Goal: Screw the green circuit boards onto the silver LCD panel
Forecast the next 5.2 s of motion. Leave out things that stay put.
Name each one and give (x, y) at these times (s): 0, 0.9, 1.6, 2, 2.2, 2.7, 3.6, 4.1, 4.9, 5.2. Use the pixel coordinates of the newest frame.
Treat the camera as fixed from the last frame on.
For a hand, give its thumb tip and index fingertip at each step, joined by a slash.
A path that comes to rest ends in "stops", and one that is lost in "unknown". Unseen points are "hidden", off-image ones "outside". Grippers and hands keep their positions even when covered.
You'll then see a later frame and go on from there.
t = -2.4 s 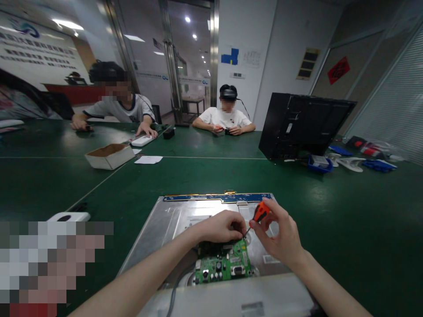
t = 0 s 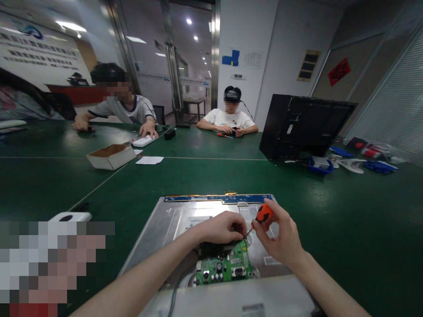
right hand: (258, 221)/(263, 200) (257, 221)/(262, 200) (256, 222)/(262, 200) (261, 224)/(263, 200) (257, 222)/(264, 201) (258, 223)/(262, 198) (258, 222)/(262, 200) (261, 222)/(259, 202) (261, 221)/(262, 203) (259, 222)/(272, 208)

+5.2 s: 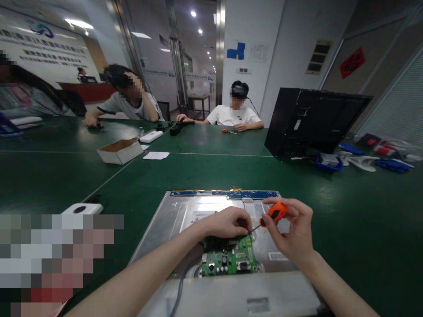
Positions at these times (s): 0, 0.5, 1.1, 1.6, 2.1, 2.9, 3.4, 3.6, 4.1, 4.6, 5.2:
orange and black screwdriver: (270, 216) (265, 211) (268, 214) (269, 215) (263, 209) (266, 212) (266, 213) (263, 209) (269, 211) (267, 212) (269, 215)
right hand: (265, 218)/(279, 203) (268, 216)/(272, 199) (268, 216)/(272, 200) (264, 219)/(273, 202) (271, 214)/(266, 194) (265, 217)/(270, 198) (267, 216)/(268, 201) (270, 214)/(264, 199) (265, 217)/(275, 199) (263, 217)/(274, 199) (263, 219)/(275, 202)

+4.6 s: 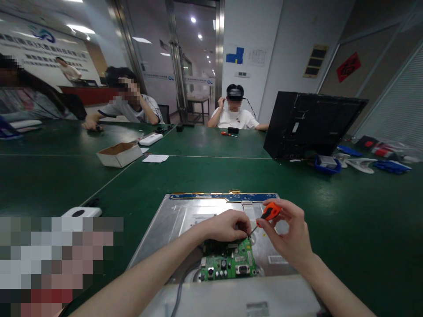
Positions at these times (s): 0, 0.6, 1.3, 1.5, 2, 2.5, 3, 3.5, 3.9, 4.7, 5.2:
right hand: (262, 220)/(273, 202) (262, 222)/(274, 205) (268, 217)/(266, 199) (262, 220)/(273, 203) (267, 217)/(264, 198) (265, 220)/(277, 205) (269, 216)/(266, 198) (266, 219)/(276, 203) (267, 217)/(269, 199) (265, 220)/(274, 205) (268, 218)/(266, 200)

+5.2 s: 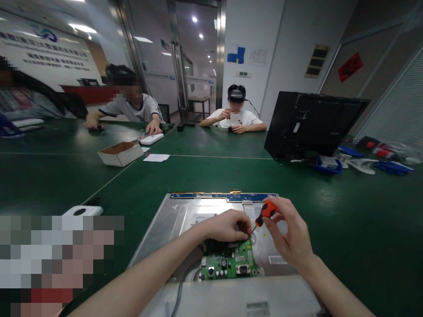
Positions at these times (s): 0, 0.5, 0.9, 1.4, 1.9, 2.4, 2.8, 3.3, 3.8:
right hand: (268, 218)/(267, 200) (264, 218)/(267, 199) (265, 219)/(271, 198) (265, 218)/(269, 198) (263, 218)/(270, 197) stops

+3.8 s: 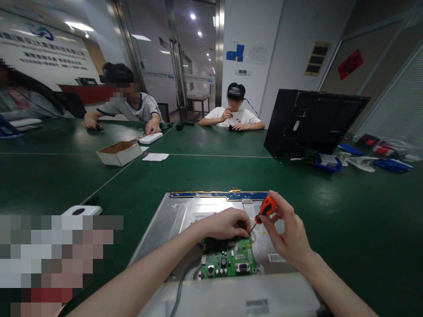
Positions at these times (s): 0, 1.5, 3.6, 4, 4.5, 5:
left hand: (248, 238)/(248, 237) (212, 198)/(216, 201) (204, 211)/(208, 214) (245, 253)/(253, 257) (252, 257)/(255, 263) (250, 264)/(253, 264)

